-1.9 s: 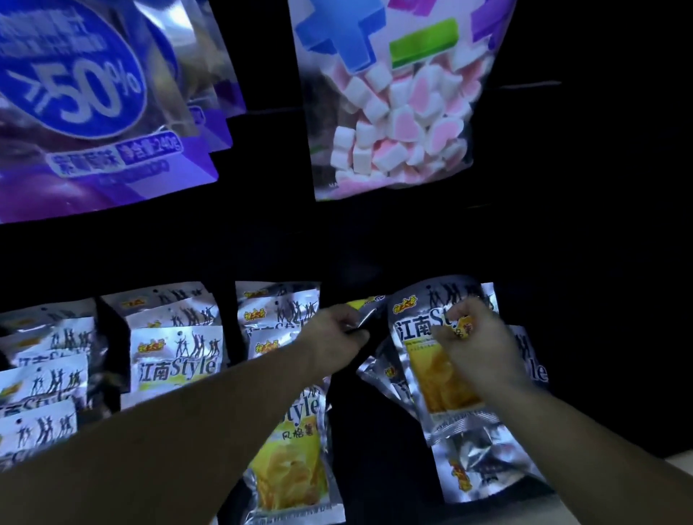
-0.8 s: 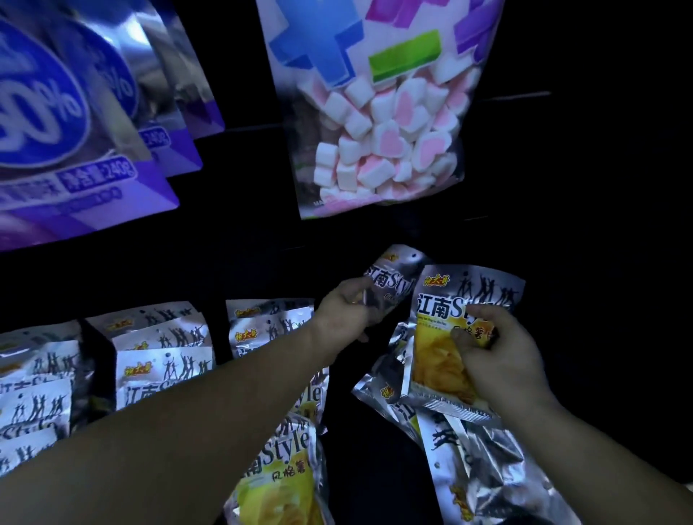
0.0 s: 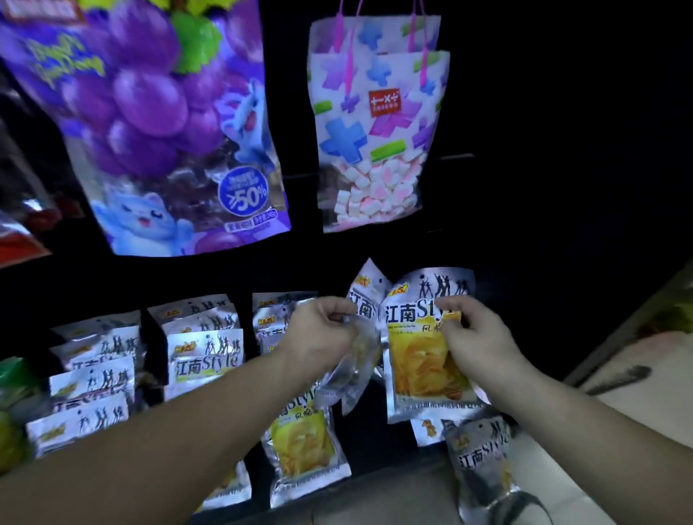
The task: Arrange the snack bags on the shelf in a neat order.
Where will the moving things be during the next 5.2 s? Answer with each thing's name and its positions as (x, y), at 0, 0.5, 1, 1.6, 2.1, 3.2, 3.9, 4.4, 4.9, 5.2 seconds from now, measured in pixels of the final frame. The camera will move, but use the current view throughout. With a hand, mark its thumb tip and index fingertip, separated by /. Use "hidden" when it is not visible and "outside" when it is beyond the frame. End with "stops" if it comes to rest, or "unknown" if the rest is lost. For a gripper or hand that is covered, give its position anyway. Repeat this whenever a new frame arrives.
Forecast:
silver and yellow chip bag: (429, 346) (436, 385) (429, 273) (418, 272) (414, 278) (431, 371) (404, 378) (376, 318) (409, 302) (415, 306)
silver and yellow chip bag: (360, 336) (405, 367) (406, 340) (417, 389) (427, 387) (434, 467) (414, 461) (385, 419) (404, 342) (416, 338)
silver and yellow chip bag: (484, 465) (484, 465) (484, 465) (484, 465) (484, 465) (484, 465) (484, 470) (499, 508) (446, 476) (461, 436)
left hand: (351, 327)/(353, 310) (401, 371)/(420, 341) (429, 393)/(460, 379) (367, 320)/(365, 322) (369, 313)/(357, 313) (402, 418)/(426, 406) (382, 423)/(397, 410) (358, 372)/(369, 356) (382, 405)/(399, 347) (394, 355)/(410, 341)
right hand: (450, 321)/(436, 300) (427, 345)/(418, 324) (446, 320)/(465, 325) (451, 320)/(461, 317) (444, 319)/(452, 313) (490, 451)/(492, 454) (486, 449)/(477, 451) (501, 417)/(478, 403) (451, 383)/(465, 365) (435, 364)/(453, 355)

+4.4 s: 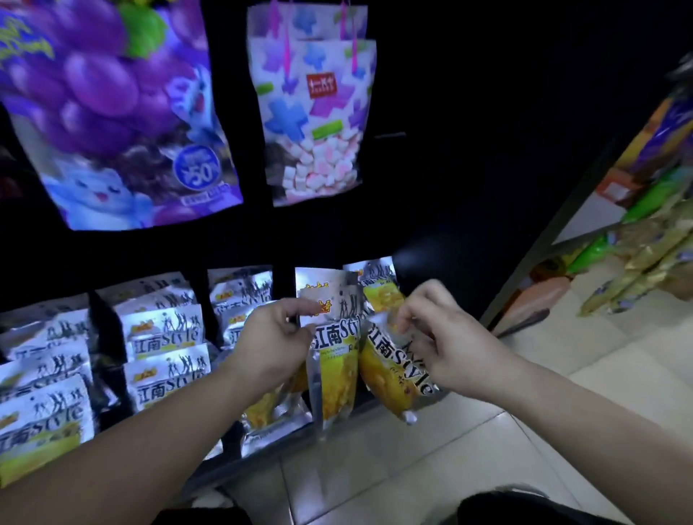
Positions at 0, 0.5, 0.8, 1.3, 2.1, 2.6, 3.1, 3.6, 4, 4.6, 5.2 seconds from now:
silver and yellow chip bag: (325, 277) (350, 259) (356, 263) (357, 276) (369, 282) (340, 285) (291, 288) (302, 280) (308, 276) (285, 262) (318, 268)
silver and yellow chip bag: (336, 357) (348, 291) (357, 289) (357, 292) (365, 299) (339, 302) (292, 300) (302, 291) (309, 287) hidden hidden
silver and yellow chip bag: (396, 366) (365, 349) (377, 328) (360, 344) (373, 343) (333, 359) (287, 352) (321, 317) (323, 309) (315, 313) (320, 331)
silver and yellow chip bag: (378, 286) (378, 286) (378, 286) (378, 286) (378, 286) (378, 286) (378, 286) (375, 286) (374, 294) (341, 291) (365, 338)
left hand: (312, 323)/(321, 309) (332, 341)/(343, 296) (340, 303)/(353, 291) (330, 305)/(321, 307) (344, 326)/(367, 319) (311, 326)/(327, 318) (272, 326)/(284, 312) (285, 318)/(295, 305) (297, 312)/(308, 299) (292, 301)/(300, 286) (317, 310)/(328, 297)
right hand: (423, 342)/(404, 332) (386, 322)/(394, 305) (374, 309)/(386, 299) (366, 318)/(387, 276) (387, 314)/(376, 305) (373, 324)/(368, 304) (384, 332)/(391, 334) (365, 309)/(381, 293) (371, 322)/(384, 299) (355, 318)/(349, 275) (335, 306)/(337, 305)

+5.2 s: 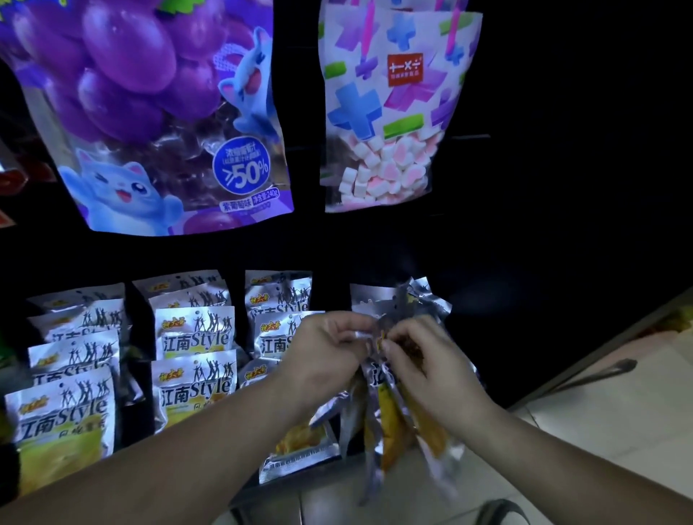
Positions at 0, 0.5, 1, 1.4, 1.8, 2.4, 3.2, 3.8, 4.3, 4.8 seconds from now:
silver and yellow chip bag: (370, 293) (399, 301) (398, 284) (399, 268) (385, 257) (387, 269) (396, 263) (405, 262) (394, 263) (356, 253)
silver and yellow chip bag: hidden hidden hidden hidden (403, 278) (404, 294) (407, 279) (406, 279) (379, 271) (358, 265)
silver and yellow chip bag: (383, 417) (367, 425) (360, 414) hidden hidden hidden hidden hidden hidden hidden
silver and yellow chip bag: (424, 395) (422, 421) (421, 403) (430, 420) (398, 410) (384, 407) (410, 400) (416, 406) (412, 419) (375, 355)
left hand: (365, 345)/(379, 332) (375, 346)/(394, 334) (369, 327)/(383, 313) (357, 325)/(355, 316) (355, 313)/(360, 296) (351, 318)/(356, 306) (364, 320)/(355, 304) (366, 312)/(386, 299) (361, 325)/(392, 309) (339, 299)/(348, 285)
right hand: (387, 343)/(389, 341) (390, 357)/(420, 278) (430, 322)/(467, 292) (437, 309)/(457, 317) (429, 321)/(461, 300) (432, 324)/(433, 334) (440, 320)/(453, 306) (437, 313)/(465, 315) (440, 317)/(458, 313) (401, 328)/(402, 313)

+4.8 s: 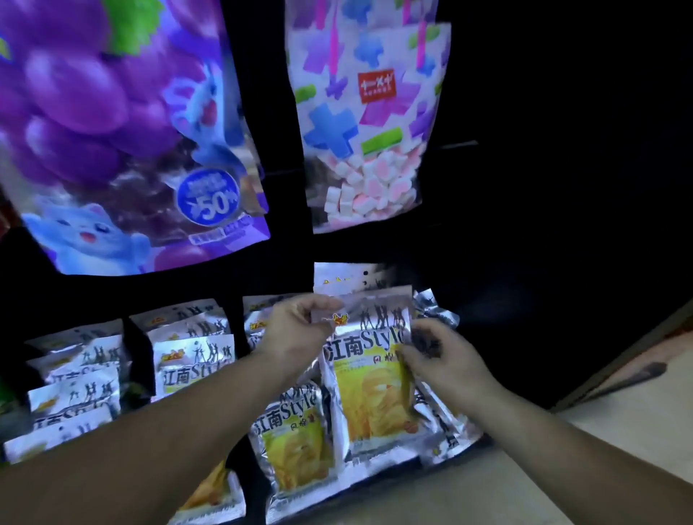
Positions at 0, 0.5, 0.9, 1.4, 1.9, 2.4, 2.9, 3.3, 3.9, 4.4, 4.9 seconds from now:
silver and yellow chip bag: (349, 272) (343, 283) (320, 276) (349, 261) (370, 269) stops
silver and yellow chip bag: (349, 285) (344, 293) (326, 287) (357, 271) (338, 275) stops
silver and yellow chip bag: hidden hidden hidden hidden (349, 285) (350, 305) stops
silver and yellow chip bag: (374, 379) (366, 369) (357, 363) (362, 339) (354, 338) (345, 340) (347, 358) (347, 356) (322, 343) stops
silver and yellow chip bag: hidden (462, 361) (457, 370) (458, 368) (458, 368) (458, 368) (452, 367) (432, 353) (355, 382) (354, 382) (378, 386)
left hand: (334, 321)/(341, 305) (334, 327)/(338, 312) (317, 326)/(318, 310) (338, 303)/(344, 290) (312, 304)/(318, 290) (369, 380)/(366, 348) (379, 398)/(375, 377) (376, 378)/(374, 374) (334, 392)/(326, 386) (369, 428)/(374, 407) (407, 442)/(414, 428)
right hand: (400, 348)/(401, 331) (406, 355)/(400, 352) (410, 336)/(403, 346) (367, 357)/(378, 330) (368, 359)/(376, 337) (388, 354)/(390, 348) (432, 394)/(449, 357) (423, 375)/(429, 349) (353, 420)/(358, 376) (386, 402)/(369, 388) (444, 424)/(447, 379)

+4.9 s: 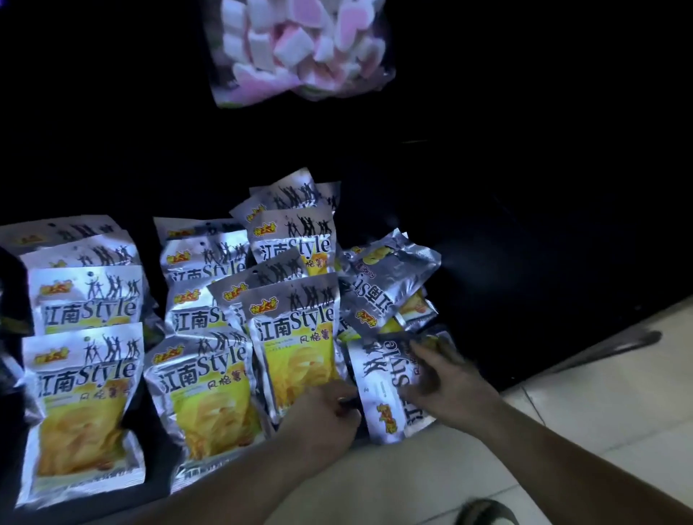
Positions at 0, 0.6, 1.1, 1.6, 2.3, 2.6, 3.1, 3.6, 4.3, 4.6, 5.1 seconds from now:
silver and yellow chip bag: (398, 384) (407, 364) (400, 371) (317, 376) (291, 317) (301, 331) (363, 334) (294, 330) (432, 273) (425, 349) (432, 385)
silver and yellow chip bag: (388, 279) (388, 279) (388, 279) (388, 279) (391, 265) (393, 272) (409, 336) (427, 321) (447, 232) (393, 217) (390, 234)
left hand: (350, 408)/(362, 392) (371, 370)/(391, 371) (366, 343)/(332, 351) (289, 330)/(317, 305) (257, 324)/(281, 290) (276, 339)/(295, 287) (356, 399)/(354, 279) (298, 269)/(340, 264) (407, 384)/(451, 374) (337, 275)/(327, 249) (361, 300)/(349, 285)
right hand: (399, 389)/(411, 337) (411, 375)/(425, 351) (408, 333)/(424, 324) (394, 300)/(400, 303) (385, 300)/(382, 275) (410, 267)/(399, 252) (453, 310)/(430, 279) (463, 271)/(484, 264) (404, 256)/(449, 207) (440, 267)/(464, 219) (430, 291)/(431, 236)

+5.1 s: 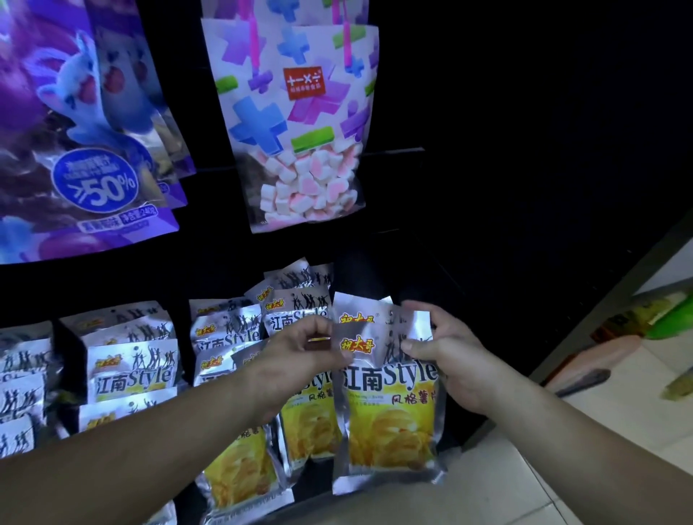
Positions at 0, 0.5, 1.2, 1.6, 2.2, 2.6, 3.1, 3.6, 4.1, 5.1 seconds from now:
silver and yellow chip bag: (388, 403) (372, 409) (373, 425) (295, 419) (304, 421) (320, 422) (319, 412) (309, 409) (347, 346) (351, 342)
silver and yellow chip bag: (368, 312) (373, 299) (393, 329) hidden hidden hidden hidden hidden hidden hidden
silver and yellow chip bag: hidden hidden hidden (367, 394) (394, 401) (401, 409) (361, 412) (344, 420) (355, 430) (352, 441)
left hand: (352, 357)/(343, 347) (336, 330)/(321, 330) (341, 359)/(353, 339) (282, 374)/(299, 362) (282, 377)/(295, 360) (302, 377)/(314, 364) (336, 365)/(328, 350) (336, 368)/(331, 356) (328, 368)/(335, 373) (327, 381)/(343, 375)
right hand: (399, 348)/(397, 309) (398, 336)/(392, 330) (385, 353)/(379, 337) (379, 383)/(371, 371) (382, 433)/(382, 401) (387, 427)/(391, 387) (354, 425)/(358, 373) (335, 407)/(328, 368) (357, 365)/(353, 335) (352, 355)/(368, 361)

